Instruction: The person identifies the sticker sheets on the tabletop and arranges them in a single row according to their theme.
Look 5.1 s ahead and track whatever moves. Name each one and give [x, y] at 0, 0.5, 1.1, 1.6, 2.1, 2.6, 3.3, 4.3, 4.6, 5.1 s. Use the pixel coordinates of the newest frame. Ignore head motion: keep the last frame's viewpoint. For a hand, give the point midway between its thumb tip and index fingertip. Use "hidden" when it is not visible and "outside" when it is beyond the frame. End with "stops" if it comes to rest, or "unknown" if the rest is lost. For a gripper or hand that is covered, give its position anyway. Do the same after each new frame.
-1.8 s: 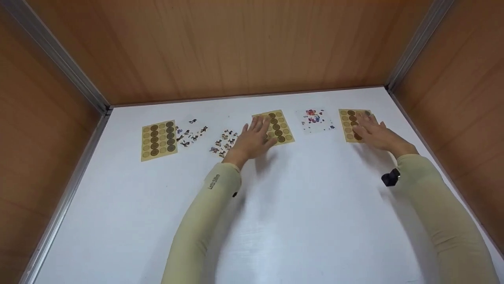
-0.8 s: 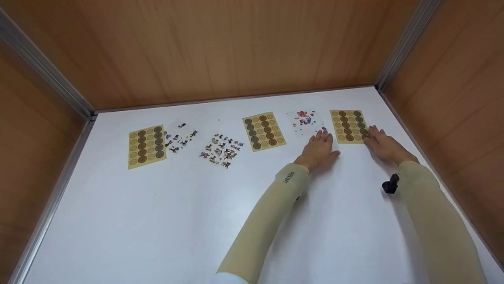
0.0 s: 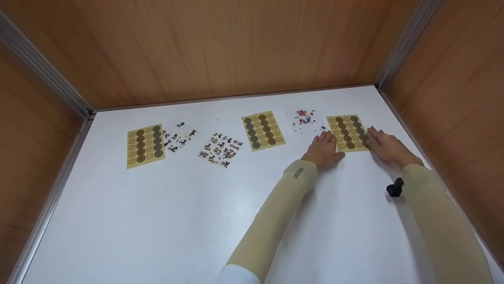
right hand: [364, 134] [357, 142] stops

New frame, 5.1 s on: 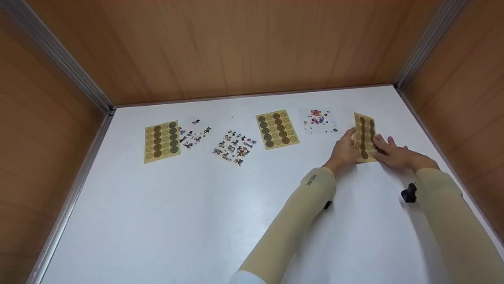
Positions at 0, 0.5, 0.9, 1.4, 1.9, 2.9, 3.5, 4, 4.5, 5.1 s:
kraft sheet of round stickers: [365, 138] [366, 138] [370, 137] [353, 127] [321, 134] [245, 152] [192, 173] [159, 188] [146, 199] [147, 199]
left hand: [355, 140] [354, 140] [352, 135] [332, 129] [300, 134] [227, 147] [175, 170] [146, 184] [132, 188] [132, 189]
right hand: [370, 145] [370, 146] [378, 136] [363, 128] [334, 133] [256, 152] [206, 165] [172, 178] [159, 189] [156, 196]

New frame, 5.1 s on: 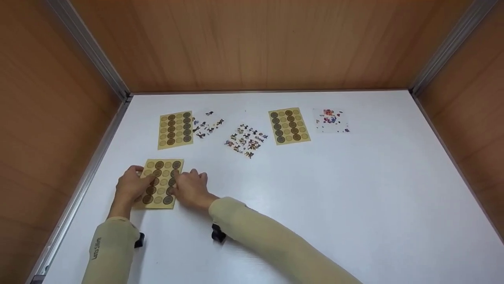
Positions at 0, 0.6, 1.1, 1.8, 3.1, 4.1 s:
left hand: [145, 174] [143, 176] [144, 174] [140, 164] [163, 135] [171, 134]
right hand: [168, 182] [168, 186] [170, 187] [172, 175] [187, 150] [188, 153]

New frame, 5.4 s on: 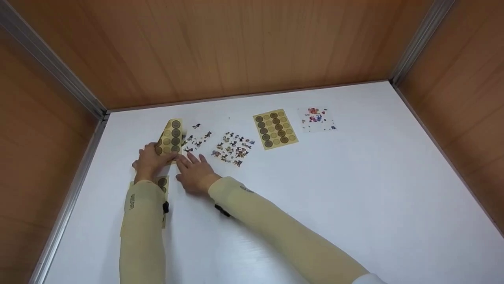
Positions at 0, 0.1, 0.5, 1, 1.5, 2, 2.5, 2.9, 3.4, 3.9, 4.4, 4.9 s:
kraft sheet of round stickers: [169, 142] [169, 142] [169, 140] [165, 140] [163, 138] [170, 129] [192, 139] [199, 154] [203, 170] [204, 186] [203, 191] [199, 194]
left hand: [163, 149] [162, 148] [161, 144] [153, 140] [148, 138] [156, 133] [175, 142] [181, 156] [182, 166] [183, 181] [182, 186] [183, 199]

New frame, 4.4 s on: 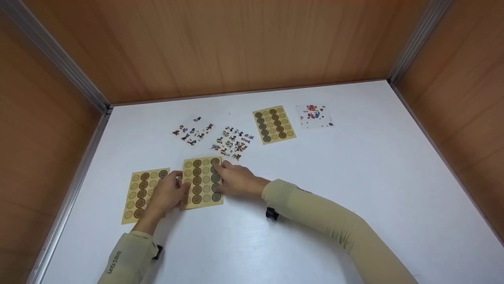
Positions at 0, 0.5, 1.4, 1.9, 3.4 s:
left hand: [182, 178] [183, 190] [180, 188] [179, 187] [209, 148]
right hand: [210, 175] [205, 181] [202, 184] [201, 184] [231, 136]

